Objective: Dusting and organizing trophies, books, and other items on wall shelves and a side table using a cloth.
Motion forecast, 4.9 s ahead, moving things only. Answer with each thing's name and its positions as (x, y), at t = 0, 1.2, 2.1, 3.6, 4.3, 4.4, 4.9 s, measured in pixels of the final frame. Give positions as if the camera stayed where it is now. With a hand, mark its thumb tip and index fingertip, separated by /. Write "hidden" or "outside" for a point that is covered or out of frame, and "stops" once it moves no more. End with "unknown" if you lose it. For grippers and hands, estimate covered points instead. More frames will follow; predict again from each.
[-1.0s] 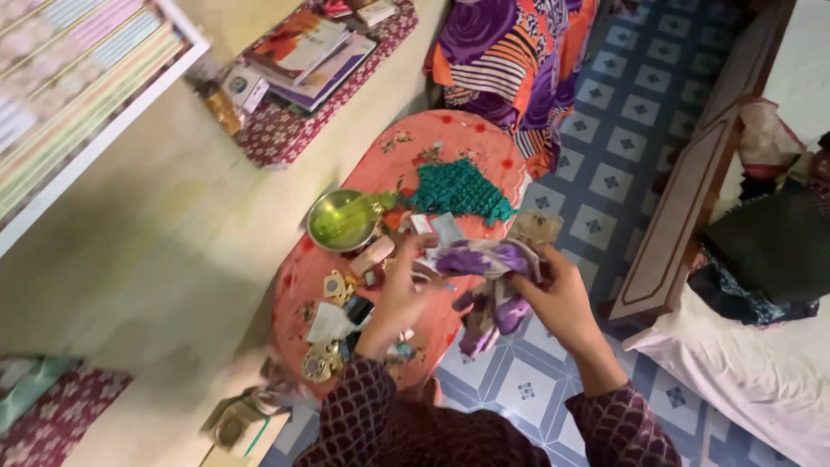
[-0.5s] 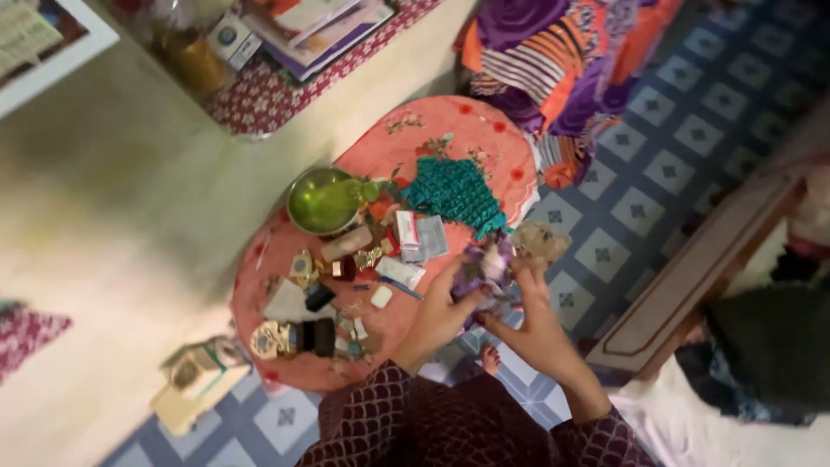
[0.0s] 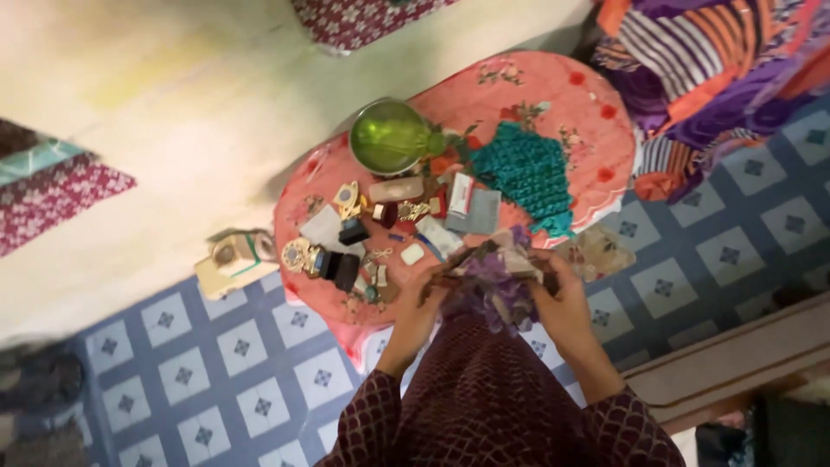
purple and white patterned cloth: (493, 276) (499, 236) (511, 167) (577, 148) (493, 170) (519, 180) (522, 170)
gold disc trophy with maroon base: (368, 209) (374, 221) (544, 159) (499, 119) (510, 119) (489, 106) (500, 120)
left hand: (445, 284)/(450, 266) (397, 229)/(380, 226) (512, 225)/(506, 170) (490, 193)/(484, 152) (492, 189)/(483, 139) (485, 183)/(482, 136) (478, 204)/(499, 153)
right hand: (528, 280)/(528, 254) (519, 223)/(513, 217) (516, 187)/(514, 147) (642, 115)/(658, 90) (496, 186)/(484, 155) (522, 188)/(523, 153) (521, 187)/(513, 157)

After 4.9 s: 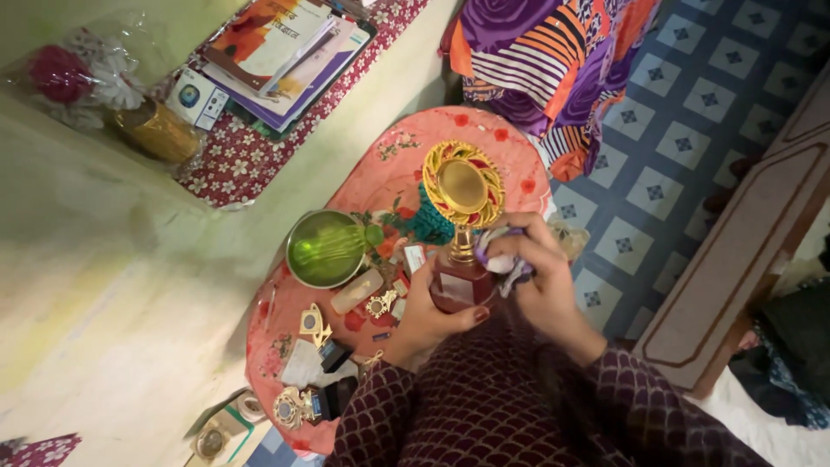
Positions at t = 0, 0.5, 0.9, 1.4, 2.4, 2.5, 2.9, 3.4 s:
purple and white patterned cloth: (503, 257) (499, 269) (497, 281) (502, 277) (494, 255) (488, 259) (488, 258) (493, 247)
gold disc trophy with maroon base: (462, 223) (444, 200) (446, 194) (485, 189) (427, 228) (425, 227) (425, 225) (442, 239)
left hand: (482, 311)/(473, 248) (475, 287)/(445, 225) (469, 284)/(446, 217) (443, 243)/(453, 224) (419, 244)/(444, 228) (413, 245)/(440, 230) (423, 238)/(450, 227) (416, 239)/(453, 226)
right hand: (509, 270)/(490, 251) (504, 282)/(491, 252) (493, 298)/(489, 279) (496, 297)/(492, 255) (494, 261)/(484, 243) (486, 277)/(474, 261) (486, 266)/(477, 256) (507, 261)/(476, 238)

